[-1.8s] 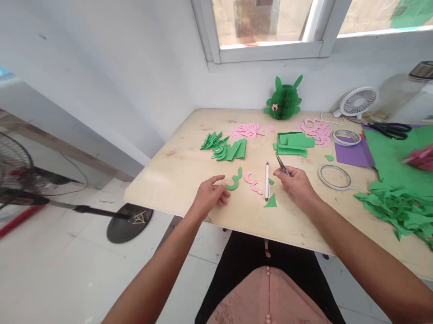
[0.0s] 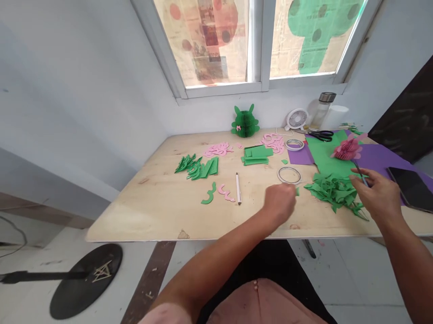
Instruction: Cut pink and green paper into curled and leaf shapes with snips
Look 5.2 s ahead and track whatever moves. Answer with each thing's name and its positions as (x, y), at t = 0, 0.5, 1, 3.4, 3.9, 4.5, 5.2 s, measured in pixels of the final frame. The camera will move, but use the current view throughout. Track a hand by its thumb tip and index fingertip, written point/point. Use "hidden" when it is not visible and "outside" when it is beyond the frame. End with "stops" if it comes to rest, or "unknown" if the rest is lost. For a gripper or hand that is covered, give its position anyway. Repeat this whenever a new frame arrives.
small metal snips: (361, 175) hidden hidden hidden (321, 164) (293, 170) (247, 172)
left hand: (287, 199)/(290, 199) (281, 163)/(283, 165) (284, 161)/(285, 165) unknown

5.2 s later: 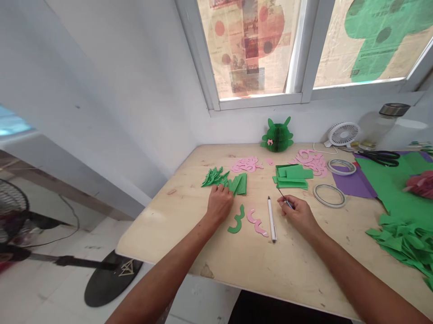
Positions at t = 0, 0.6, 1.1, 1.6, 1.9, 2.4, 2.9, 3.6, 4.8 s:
small metal snips: (285, 199) (292, 195) (301, 193) (295, 196) (293, 192) (284, 193) (284, 195) (299, 190) (295, 189)
folded green paper strip with traced outline: (242, 184) (261, 184) (287, 193) (282, 199) (278, 194) (274, 193) (275, 196) (280, 211) (275, 206)
left hand: (228, 197)/(230, 202) (252, 196)/(254, 197) (285, 212)/(287, 213) (284, 192)/(281, 194) (280, 185)/(275, 189) (274, 184)/(270, 189) (276, 185)/(271, 190) (287, 198)/(283, 204) (280, 192)/(278, 196)
right hand: (280, 203)/(278, 205) (283, 195)/(281, 195) (289, 194)/(291, 200) (283, 199)/(282, 200) (286, 194)/(283, 194) (286, 193)/(280, 201) (285, 194)/(284, 211) (289, 191)/(291, 195) (289, 191)/(288, 195)

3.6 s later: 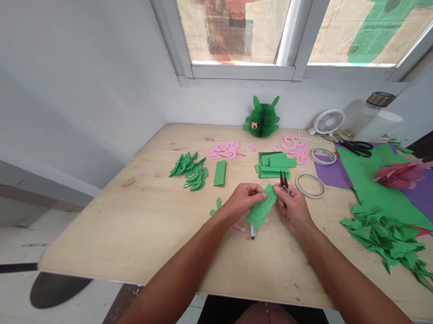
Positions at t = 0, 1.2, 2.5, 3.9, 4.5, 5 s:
small metal snips: (285, 184) (280, 184) (264, 189) stops
folded green paper strip with traced outline: (262, 206) (256, 201) (254, 192) stops
left hand: (271, 195)/(266, 201) (264, 187)/(261, 192) (256, 179)/(254, 183) stops
right hand: (274, 187)/(274, 190) (274, 186)/(272, 189) (265, 191)/(263, 205) (266, 191)/(270, 209) (265, 190)/(269, 209) (265, 190)/(266, 207)

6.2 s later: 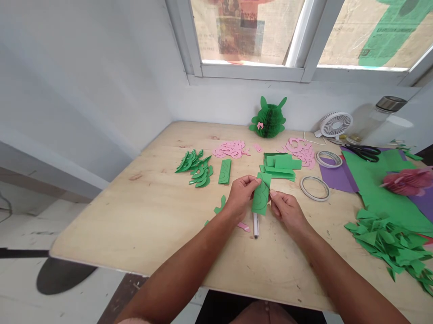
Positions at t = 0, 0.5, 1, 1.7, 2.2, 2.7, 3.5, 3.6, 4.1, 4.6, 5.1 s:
folded green paper strip with traced outline: (261, 194) (261, 194) (262, 194) (262, 195) (262, 195) (262, 196) (263, 197) (263, 197) (264, 199) (264, 201) (273, 200)
right hand: (270, 191)/(276, 210) (270, 190)/(272, 207) (270, 191)/(275, 209) (270, 191)/(275, 210) (270, 191)/(275, 209) (270, 191)/(276, 209) (270, 191)/(276, 209) (270, 191)/(276, 209) (272, 190)/(275, 209) (273, 190)/(276, 209) (273, 188)/(264, 202)

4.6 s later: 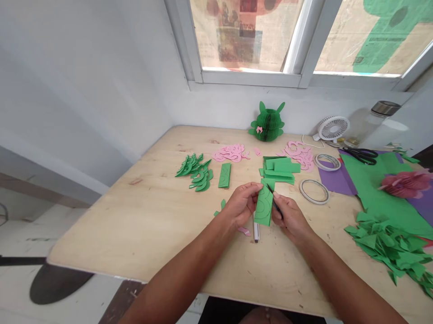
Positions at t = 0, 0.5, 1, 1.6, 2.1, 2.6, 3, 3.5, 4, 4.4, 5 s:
small metal snips: (275, 200) (272, 190) (271, 190) stops
folded green paper strip with traced outline: (264, 204) (273, 204) stops
right hand: (273, 193)/(276, 213) (273, 192)/(264, 205) (272, 194)/(263, 206) (271, 193)/(264, 205) (271, 194)/(266, 204) (271, 194)/(267, 203) (271, 194)/(267, 204) (271, 193)/(265, 203) (269, 195)/(267, 203) (271, 195)/(267, 204) (271, 194)/(264, 203)

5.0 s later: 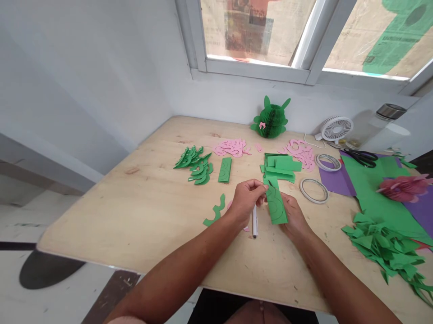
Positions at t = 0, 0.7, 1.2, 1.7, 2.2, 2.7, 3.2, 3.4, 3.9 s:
small metal snips: (271, 184) (271, 186) (272, 187) (272, 189) (273, 193) (274, 198) stops
folded green paper strip with traced outline: (275, 202) (274, 202) (272, 202) (270, 204) (268, 203) stops
right hand: (273, 191)/(265, 200) (272, 191)/(263, 201) (272, 191)/(269, 206) stops

